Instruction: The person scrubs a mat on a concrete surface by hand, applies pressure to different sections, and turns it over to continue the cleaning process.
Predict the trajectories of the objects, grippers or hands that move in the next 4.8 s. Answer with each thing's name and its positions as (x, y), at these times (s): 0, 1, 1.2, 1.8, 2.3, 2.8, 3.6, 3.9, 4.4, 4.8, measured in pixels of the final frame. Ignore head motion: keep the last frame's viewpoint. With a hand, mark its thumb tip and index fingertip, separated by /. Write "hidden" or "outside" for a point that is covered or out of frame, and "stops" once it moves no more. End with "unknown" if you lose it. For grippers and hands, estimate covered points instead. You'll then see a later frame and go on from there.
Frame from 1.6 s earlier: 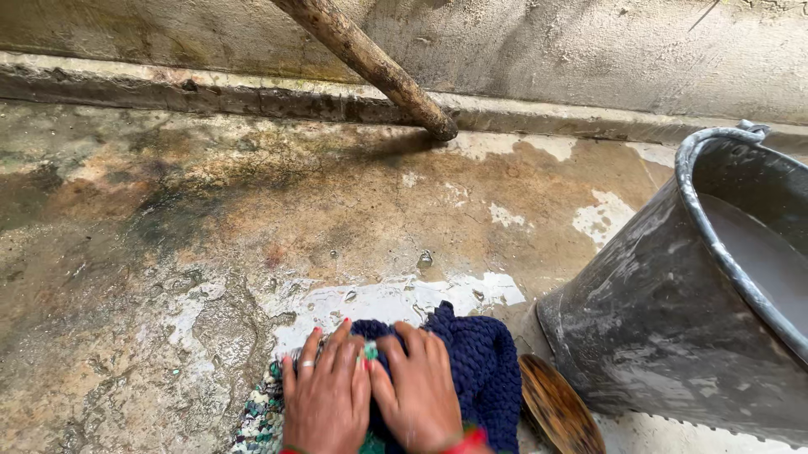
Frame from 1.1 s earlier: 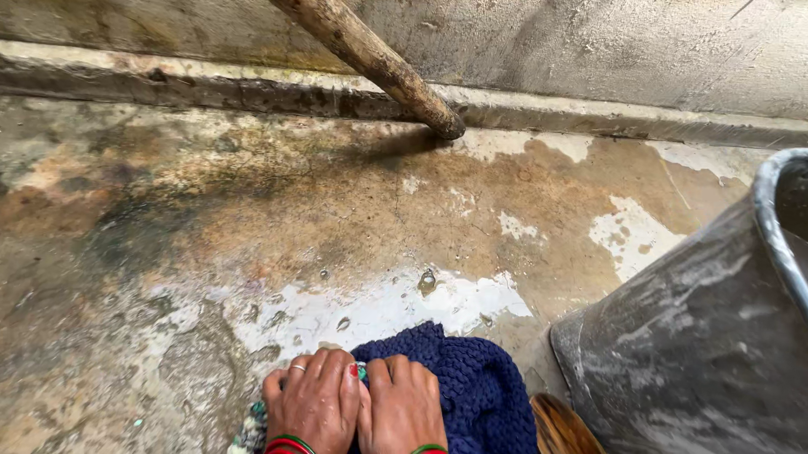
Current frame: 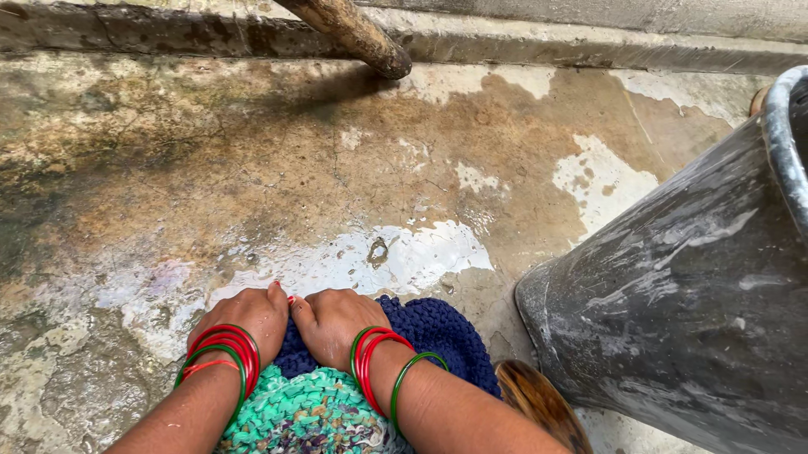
navy, green and grey woven mat: (341, 385) outside outside (370, 415) (362, 405) (349, 421) (333, 390) (343, 377) (345, 427) outside
left hand: (274, 282)/(264, 318) (311, 436)/(296, 382) (313, 420)/(297, 378) (307, 350)/(300, 348) (297, 312)/(281, 344) (265, 326)/(264, 315) (352, 383)/(340, 367) (366, 356)/(352, 363) (348, 325)/(336, 321) (327, 435)/(315, 371)
right hand: (293, 301)/(308, 324) (317, 421)/(334, 385) (317, 427)/(333, 395) (314, 359)/(326, 378) (309, 329)/(325, 358) (386, 342)/(400, 309) (350, 385)/(356, 377) (350, 368)/(360, 364) (354, 348)/(361, 338) (329, 444)/(337, 383)

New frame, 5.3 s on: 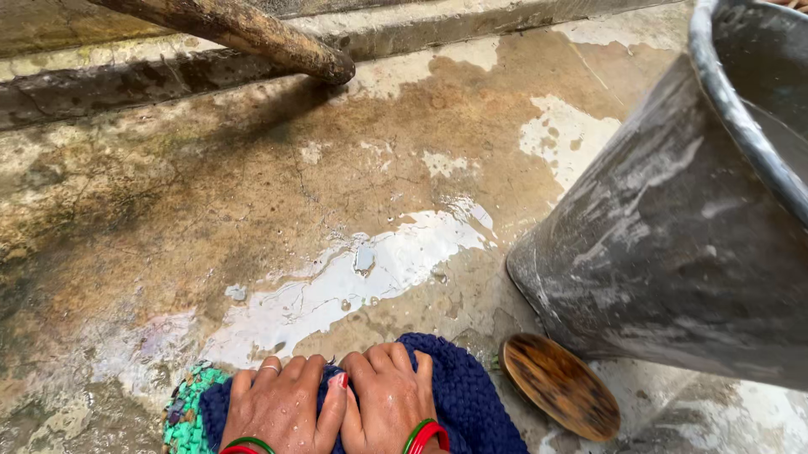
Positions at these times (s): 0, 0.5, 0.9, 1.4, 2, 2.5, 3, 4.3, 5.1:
navy, green and grey woven mat: (347, 410) (334, 397) (327, 423) outside (331, 402) (330, 425) outside (323, 425) (310, 398)
left hand: (337, 386)/(319, 365) (319, 348)/(313, 367) (295, 349)/(266, 319) outside/(291, 434) (306, 379)/(279, 346) (298, 365)/(250, 316) outside/(292, 415) outside (318, 325)/(264, 281)
right hand: (341, 389)/(350, 368) (321, 353)/(336, 360) (310, 351)/(315, 325) outside/(318, 414) (318, 350)/(325, 353) (314, 325)/(312, 325) outside/(329, 349) outside (329, 325)/(328, 282)

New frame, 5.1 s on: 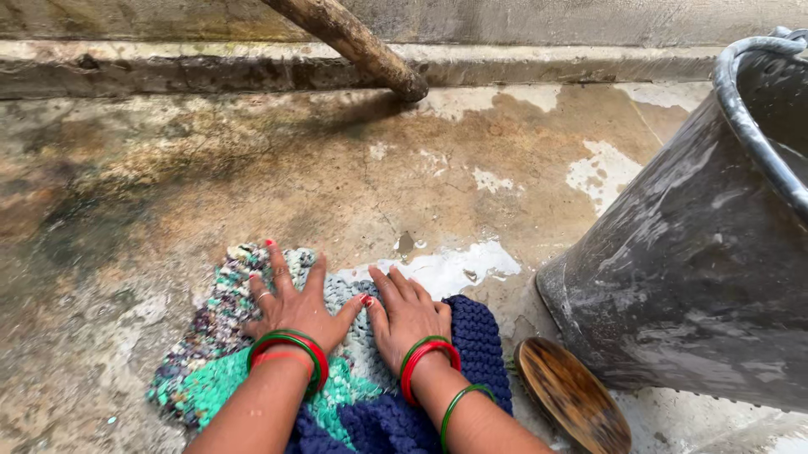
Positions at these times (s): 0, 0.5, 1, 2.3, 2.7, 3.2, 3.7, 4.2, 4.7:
navy, green and grey woven mat: (341, 366) (368, 429) (371, 385) (351, 445) (358, 409) (348, 387) (341, 372) (347, 396) (350, 343)
left hand: (361, 303)/(323, 257) (382, 414)/(366, 428) (389, 304)/(377, 317) (352, 401)/(351, 381) (362, 347)/(355, 339) (341, 278)/(334, 288) (338, 256)/(315, 233) (364, 351)/(343, 306) (349, 236)/(335, 226)
right hand: (371, 305)/(375, 270) (409, 386)/(414, 373) (401, 310)/(407, 316) (364, 397)/(378, 388) (373, 344)/(378, 345) (360, 279)/(363, 290) (343, 261)/(342, 245) (373, 354)/(365, 326) (350, 238)/(357, 221)

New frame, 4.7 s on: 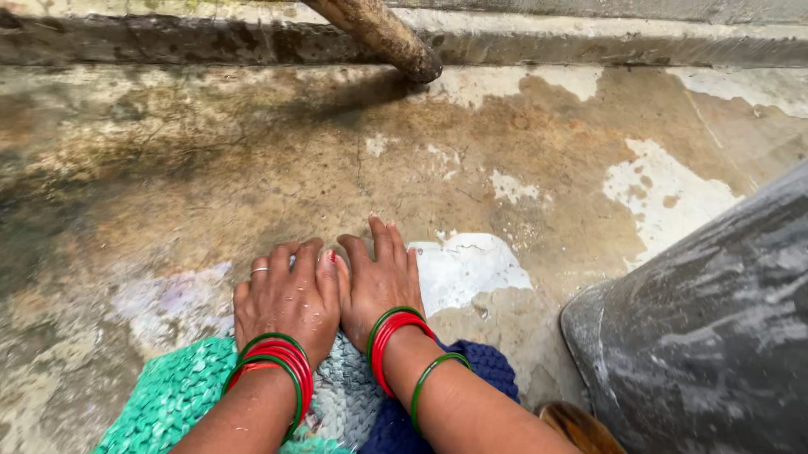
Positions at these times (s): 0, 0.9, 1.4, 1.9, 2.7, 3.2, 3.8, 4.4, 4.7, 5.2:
navy, green and grey woven mat: (331, 393) outside outside (318, 434) outside outside (316, 430) outside outside outside
left hand: (334, 261)/(320, 243) (332, 449)/(312, 409) (316, 415)/(311, 425) (319, 303)/(310, 321) outside/(293, 408) outside/(288, 414) (315, 332)/(288, 340) (266, 362)/(264, 347) outside/(133, 436) outside/(233, 431)
right hand: (336, 260)/(347, 237) (352, 429)/(344, 395) (327, 417)/(335, 409) (331, 306)/(333, 302) outside/(321, 412) outside/(318, 413) (308, 337)/(329, 334) (285, 331)/(301, 324) outside/(224, 433) outside

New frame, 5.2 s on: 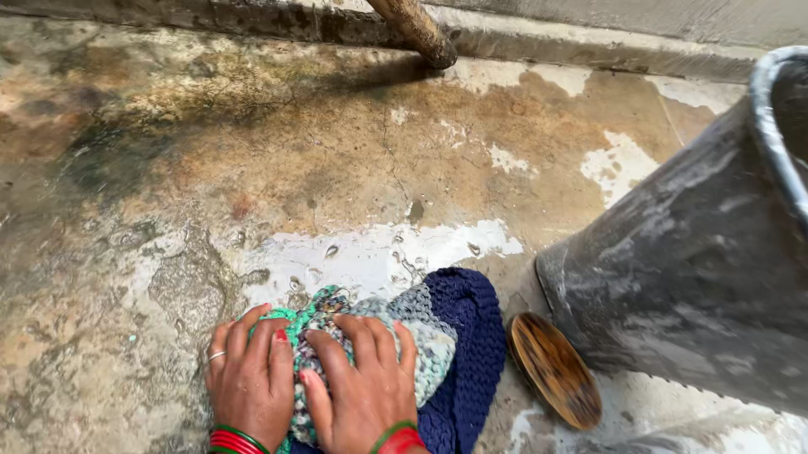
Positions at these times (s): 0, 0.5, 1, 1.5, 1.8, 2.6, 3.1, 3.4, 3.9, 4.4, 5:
navy, green and grey woven mat: (360, 366) (362, 338) (364, 349) (349, 373) (352, 373) (351, 342) (353, 370) (344, 385) (341, 359) (346, 338) (337, 334)
left hand: (282, 339)/(283, 324) (276, 287)/(277, 307) (277, 277)/(273, 293) (334, 359)/(316, 322) (319, 361)/(305, 333) (312, 263)/(302, 273) (358, 257)/(364, 199) (396, 358)/(379, 305) (396, 321)/(375, 303) (391, 272)/(371, 275) (391, 241)/(363, 220)
right hand: (308, 382)/(318, 337) (309, 279)/(320, 284) (337, 237)/(347, 227) (342, 359)/(347, 319) (333, 357)/(341, 325) (327, 252)/(338, 249) (416, 292)/(422, 274) (391, 374)/(394, 344) (395, 341)/(402, 311) (402, 275)/(403, 274) (413, 253)/(410, 253)

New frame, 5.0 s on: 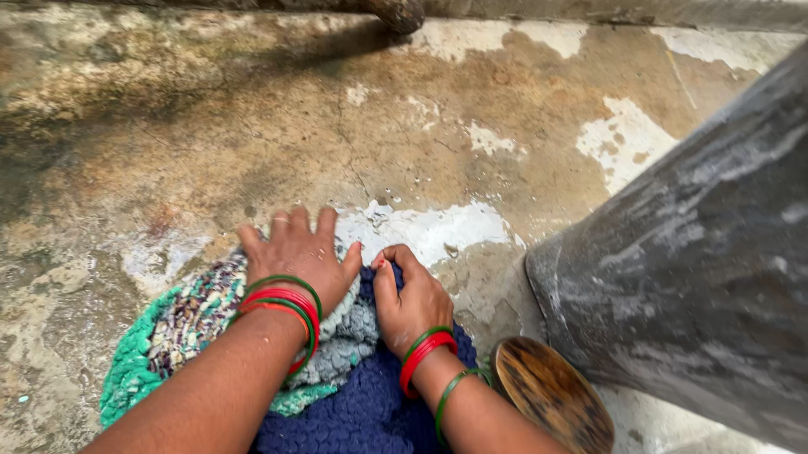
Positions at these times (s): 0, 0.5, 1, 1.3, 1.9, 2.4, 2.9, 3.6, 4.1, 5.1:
navy, green and grey woven mat: (297, 366) (310, 407) outside (299, 387) (304, 335) (306, 355) (294, 416) (290, 351) (295, 349) (302, 378)
left hand: (357, 253)/(327, 227) (354, 341)/(325, 292) outside/(308, 417) (340, 379)/(327, 310) (350, 287)/(332, 255) (364, 261)/(348, 196) (301, 407)/(289, 328) (281, 280)/(278, 279) (234, 239)/(239, 239) (184, 294)/(185, 258)
right hand: (382, 267)/(382, 264) (376, 295)/(367, 281) outside/(353, 428) (355, 348)/(364, 334) (368, 260)/(372, 268) (372, 236)/(366, 189) (309, 411)/(313, 351) (296, 281)/(305, 276) (324, 249)/(337, 253) (371, 329)/(394, 271)

